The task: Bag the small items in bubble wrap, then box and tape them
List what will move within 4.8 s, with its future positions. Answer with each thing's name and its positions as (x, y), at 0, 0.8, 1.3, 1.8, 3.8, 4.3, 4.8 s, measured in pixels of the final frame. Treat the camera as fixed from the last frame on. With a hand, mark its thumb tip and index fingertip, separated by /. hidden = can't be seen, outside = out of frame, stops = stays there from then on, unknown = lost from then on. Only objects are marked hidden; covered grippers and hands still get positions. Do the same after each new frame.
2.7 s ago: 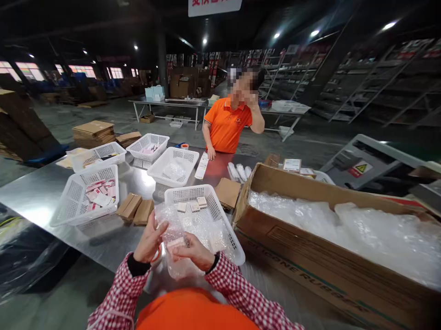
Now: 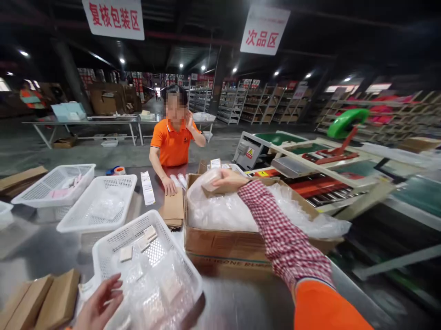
clear bubble wrap bag: (202, 189) outside outside outside outside outside (83, 316)
left hand: (122, 291)/(120, 276) (85, 320)/(103, 290) (90, 315)/outside (95, 314)/(101, 298) outside/(120, 326) outside (76, 328)/(78, 320)
right hand: (211, 186)/(206, 179) (174, 264)/(169, 254) (138, 313)/(130, 296) (130, 301)/(137, 273) unknown

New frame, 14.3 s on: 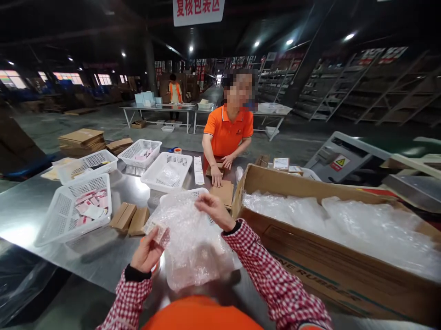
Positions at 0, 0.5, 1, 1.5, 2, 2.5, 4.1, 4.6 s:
clear bubble wrap bag: (181, 223) (172, 214) (170, 218) (163, 223) (176, 219) (181, 235) (214, 251) (214, 251)
small flat cream packet: (158, 234) (173, 234) (177, 227) (179, 235) (180, 245) (185, 258) (217, 251) (217, 251)
left hand: (158, 228)/(159, 222) (166, 225)/(168, 220) (166, 223)/(167, 219) (175, 234)/(174, 227) (179, 237)/(180, 231) unknown
right hand: (198, 203)/(197, 201) (187, 212)/(186, 207) (186, 224)/(191, 208) (178, 245)/(178, 223) (183, 243)/(180, 232) (187, 234)/(185, 234) unknown

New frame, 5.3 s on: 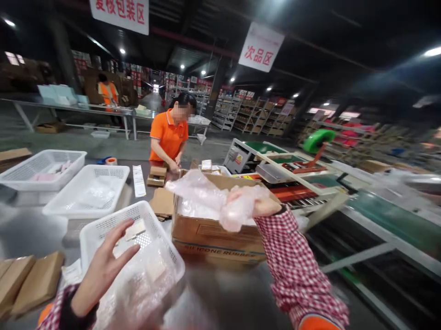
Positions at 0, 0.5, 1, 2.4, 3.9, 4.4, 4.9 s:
clear bubble wrap bag: (217, 199) (151, 265) (131, 278) (123, 286) (129, 298) (114, 275) (115, 288)
small flat cream packet: hidden hidden hidden hidden (98, 296) (76, 310) hidden
left hand: (138, 244)/(134, 222) (125, 291)/(128, 285) (71, 267)/(88, 258) (104, 275)/(107, 265) (104, 295)/(110, 285) (80, 286)/(84, 281) (80, 310)/(95, 289)
right hand: (232, 209)/(226, 207) (182, 244)/(169, 231) (164, 277)/(150, 266) (128, 268)/(130, 252) unknown

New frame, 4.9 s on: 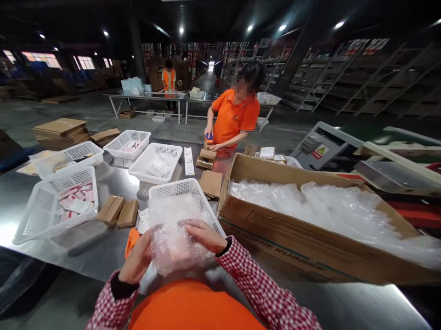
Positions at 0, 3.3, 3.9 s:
clear bubble wrap bag: (176, 234) (203, 227) hidden
clear bubble wrap bag: hidden (278, 173) (170, 219)
left hand: (158, 235)/(165, 228) (174, 212)/(171, 211) (164, 203)/(164, 201)
right hand: (185, 227)/(178, 226) (281, 156)/(282, 162) (165, 205)/(165, 200)

